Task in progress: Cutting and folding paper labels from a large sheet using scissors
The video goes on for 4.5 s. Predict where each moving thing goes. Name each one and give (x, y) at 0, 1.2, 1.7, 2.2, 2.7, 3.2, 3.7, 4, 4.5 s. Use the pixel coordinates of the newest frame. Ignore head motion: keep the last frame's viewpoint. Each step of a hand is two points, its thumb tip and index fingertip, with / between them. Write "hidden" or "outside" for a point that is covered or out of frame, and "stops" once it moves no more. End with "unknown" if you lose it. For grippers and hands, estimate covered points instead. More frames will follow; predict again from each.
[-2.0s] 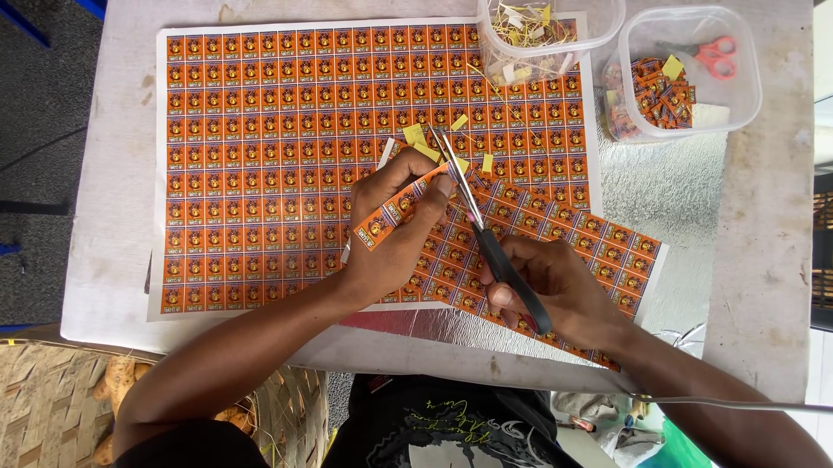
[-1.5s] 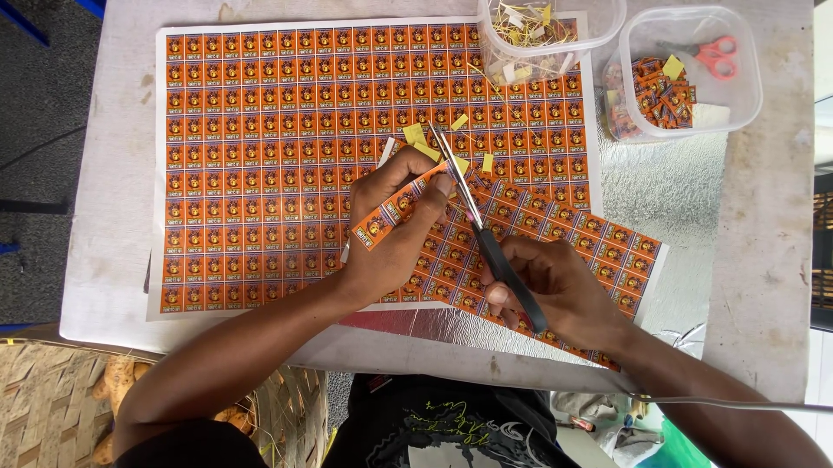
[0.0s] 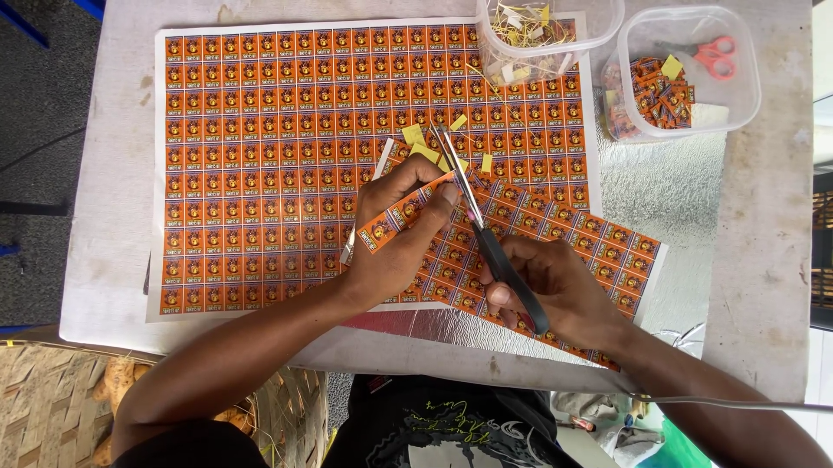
strip of orange labels: (405, 212) (408, 193) (419, 177) (421, 187) stops
left hand: (451, 186)/(453, 206) (453, 180)/(451, 187) (436, 176)/(435, 185) (443, 178)/(440, 193) stops

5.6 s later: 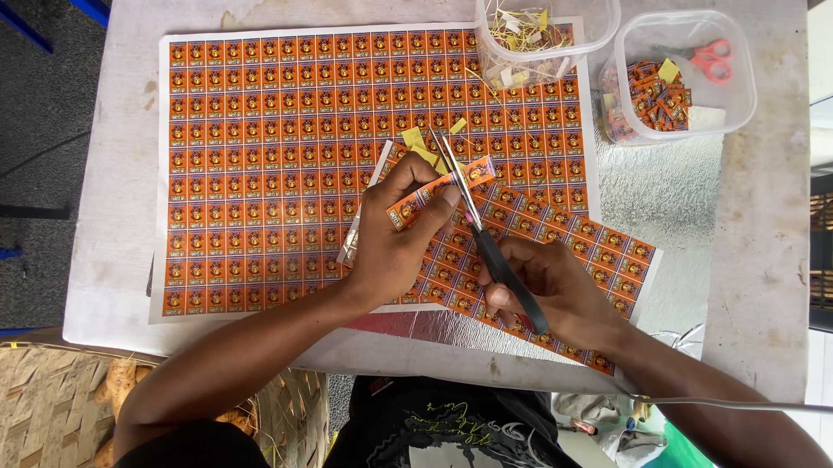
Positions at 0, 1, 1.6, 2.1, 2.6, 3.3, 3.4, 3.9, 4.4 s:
strip of orange labels: (427, 196) (417, 201) (410, 194) stops
left hand: (453, 188)/(446, 203) (455, 188)/(448, 204) (442, 179)/(439, 197) stops

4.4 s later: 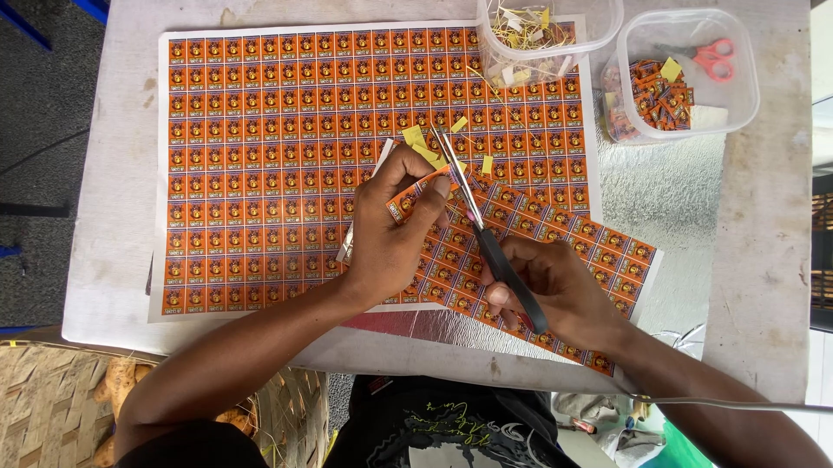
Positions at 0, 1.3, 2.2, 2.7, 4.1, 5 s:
strip of orange labels: (415, 192) (413, 194) (445, 168) (440, 161) (448, 162) (450, 168)
left hand: (441, 179)/(441, 193) (439, 176)/(439, 194) (438, 177)/(457, 178) (432, 171)/(429, 182) (445, 174)/(446, 182) (443, 179)/(442, 189)

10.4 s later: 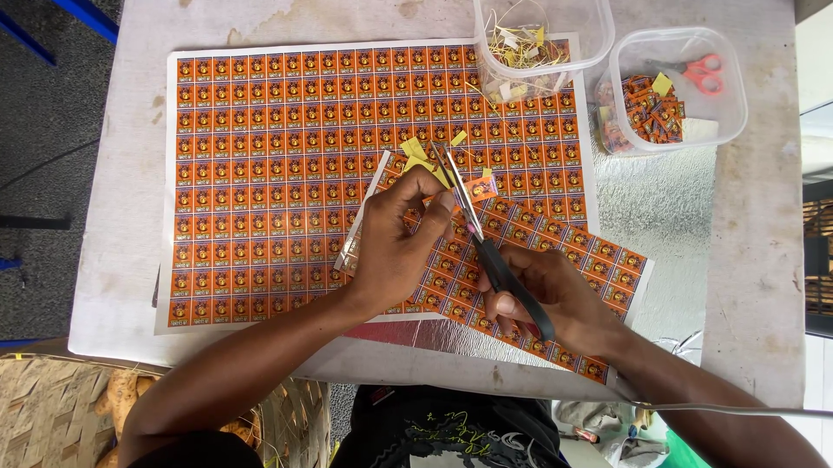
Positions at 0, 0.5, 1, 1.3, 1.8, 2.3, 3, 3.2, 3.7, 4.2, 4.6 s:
strip of orange labels: (474, 192) (475, 192) (475, 189) (473, 189) (446, 191) stops

